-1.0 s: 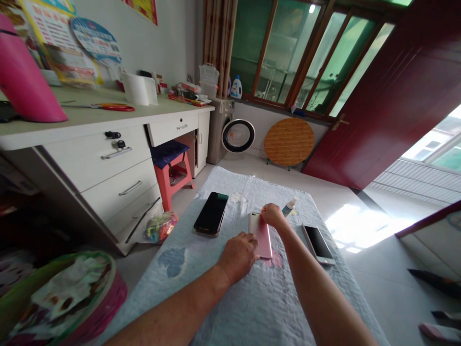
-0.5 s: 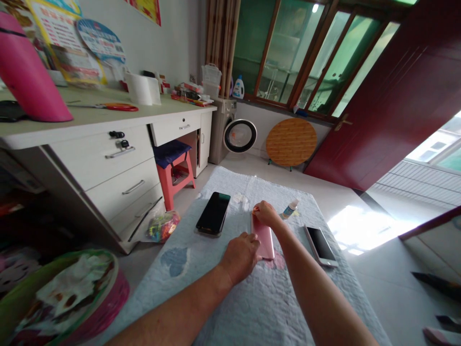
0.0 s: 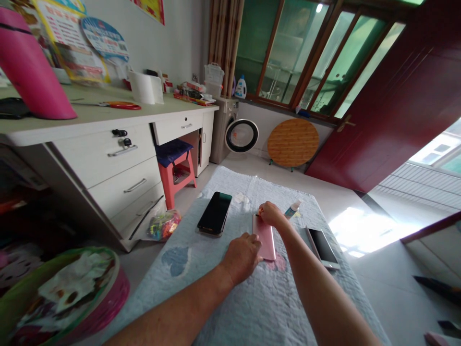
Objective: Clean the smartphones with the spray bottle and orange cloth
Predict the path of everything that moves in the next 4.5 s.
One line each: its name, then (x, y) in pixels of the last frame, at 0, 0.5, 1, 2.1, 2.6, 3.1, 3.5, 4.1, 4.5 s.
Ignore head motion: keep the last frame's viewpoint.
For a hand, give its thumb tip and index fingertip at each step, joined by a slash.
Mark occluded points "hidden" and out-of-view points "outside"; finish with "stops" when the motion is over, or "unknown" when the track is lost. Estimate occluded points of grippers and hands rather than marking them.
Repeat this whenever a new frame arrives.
orange cloth: (259, 212) (256, 217) (252, 223) (255, 223) (260, 208) (256, 214) (262, 214) (261, 213) (259, 219)
right hand: (263, 212)/(260, 214) (255, 213)/(252, 216) (252, 223)/(251, 227) (256, 223)/(252, 226) (261, 209)/(256, 209) (258, 213)/(254, 215) (264, 213)/(258, 214) (262, 213)/(257, 214) (261, 219)/(256, 222)

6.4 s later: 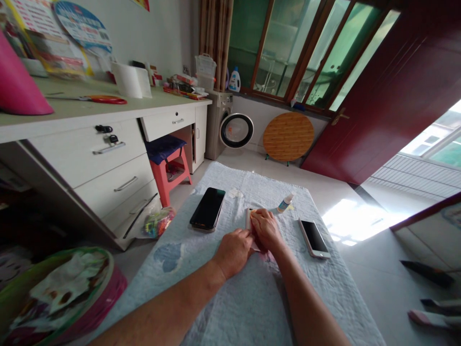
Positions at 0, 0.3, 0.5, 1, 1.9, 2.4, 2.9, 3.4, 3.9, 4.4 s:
pink smartphone with white front: (251, 230) (252, 230) (253, 231) (252, 231) (256, 228) (256, 227) (253, 229) (256, 217) (256, 229) (256, 230)
orange cloth: (254, 216) (250, 219) (255, 218) (254, 211) (260, 234) (258, 239) (255, 216) (257, 231) (260, 250) (262, 227)
left hand: (254, 249)/(256, 242) (255, 248)/(255, 243) (253, 249)/(254, 245) (253, 249)/(255, 244) (253, 249)/(254, 243) (253, 248)/(255, 243) (253, 249)/(254, 244) (253, 246)/(252, 225) (255, 249)/(253, 235) (254, 250)/(253, 235)
right hand: (254, 218)/(249, 218) (251, 222)/(245, 222) (255, 217)/(250, 214) (253, 219)/(249, 212) (264, 235)/(260, 240) (263, 239)/(257, 242) (257, 218)/(251, 216) (250, 235)/(243, 239) (268, 250)/(259, 255) (265, 229)/(259, 230)

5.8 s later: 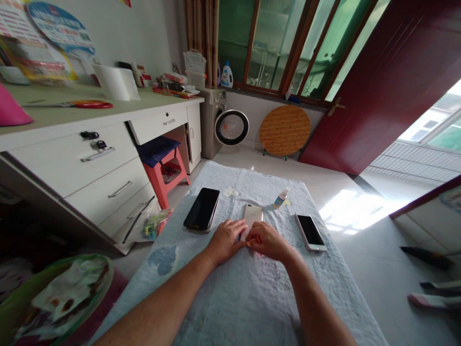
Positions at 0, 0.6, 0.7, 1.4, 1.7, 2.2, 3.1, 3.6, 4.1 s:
orange cloth: (249, 243) (249, 246) (247, 244) (253, 214) (251, 228) (270, 231) (282, 229) stops
right hand: (253, 242)/(249, 247) (254, 245)/(250, 251) (249, 242)/(246, 246) (251, 218)/(247, 212) (253, 229)/(246, 231) (273, 231)/(267, 233) (262, 225)/(259, 221) (259, 224)/(262, 214) (265, 222)/(262, 218)

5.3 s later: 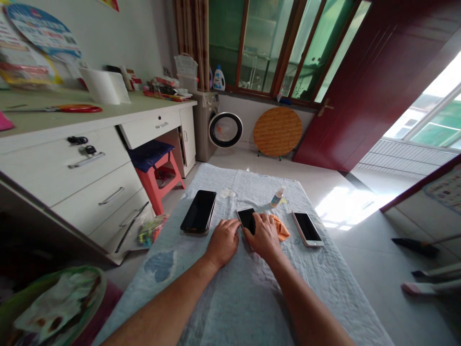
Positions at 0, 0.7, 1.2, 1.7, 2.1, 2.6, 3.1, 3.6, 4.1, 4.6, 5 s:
pink smartphone with white front: (248, 223) (246, 234) (243, 237) (248, 240) (247, 232) (265, 219) (310, 223) stops
left hand: (236, 233)/(245, 224) (239, 230)/(245, 222) (241, 224)/(243, 218) (240, 223)/(243, 219) (239, 223)/(242, 217) (236, 222)/(239, 214) (240, 226)/(241, 217) (239, 228)/(242, 218) (239, 229)/(242, 219) (239, 230)/(243, 221) (239, 230)/(245, 223)
right hand: (245, 229)/(252, 217) (260, 226)/(254, 225) (252, 239)/(242, 217) (254, 227)/(255, 220) (242, 238)/(249, 222) (261, 232)/(263, 208) (302, 222)/(311, 208) (302, 223)/(313, 211) (302, 228)/(311, 214) (292, 205)/(296, 199) (275, 191)/(279, 190)

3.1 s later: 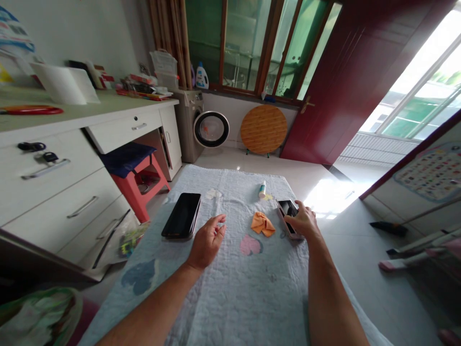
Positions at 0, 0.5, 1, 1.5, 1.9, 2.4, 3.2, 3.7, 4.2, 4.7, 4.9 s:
left hand: (224, 226)/(226, 217) (224, 228)/(227, 218) (224, 229)/(227, 219) (224, 230)/(229, 221) (225, 231)/(230, 223) (225, 231)/(231, 224) (225, 231)/(232, 225) (224, 232)/(232, 226) (222, 226)/(227, 215) (195, 215)/(179, 200) (194, 217)/(178, 202)
right hand: (287, 216)/(295, 201) (288, 217)/(297, 204) (287, 222)/(296, 207) (277, 200)/(281, 194) (261, 188)/(265, 187) unknown

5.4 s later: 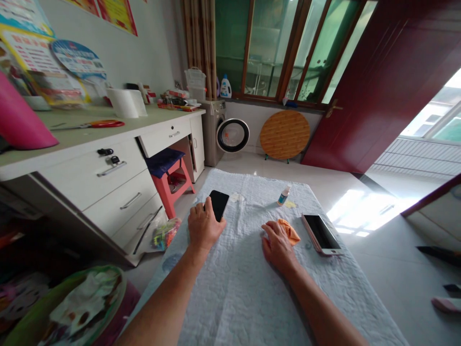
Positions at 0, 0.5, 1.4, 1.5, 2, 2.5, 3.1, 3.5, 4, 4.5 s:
orange cloth: (287, 231) (278, 223) (278, 227) (277, 227) (265, 225) (263, 229) (265, 247) (262, 239) (257, 251) (267, 255)
black smartphone: (216, 208) (250, 227) (256, 241) (258, 239) (258, 236) stops
left hand: (220, 216)/(210, 198) (251, 240)/(247, 221) (254, 268)/(255, 233) (257, 266)/(255, 232) (263, 261)/(255, 232) (263, 262)/(255, 231) (264, 262)/(255, 232) (259, 261)/(256, 232) stops
right hand: (267, 239)/(259, 228) (279, 233)/(271, 222) (280, 231)/(274, 227) (279, 230)/(273, 225) (270, 231)/(262, 224) (265, 232)/(259, 235) (268, 248)/(260, 251) (264, 240)/(258, 243) (260, 255)/(254, 261) (270, 254)/(262, 262)

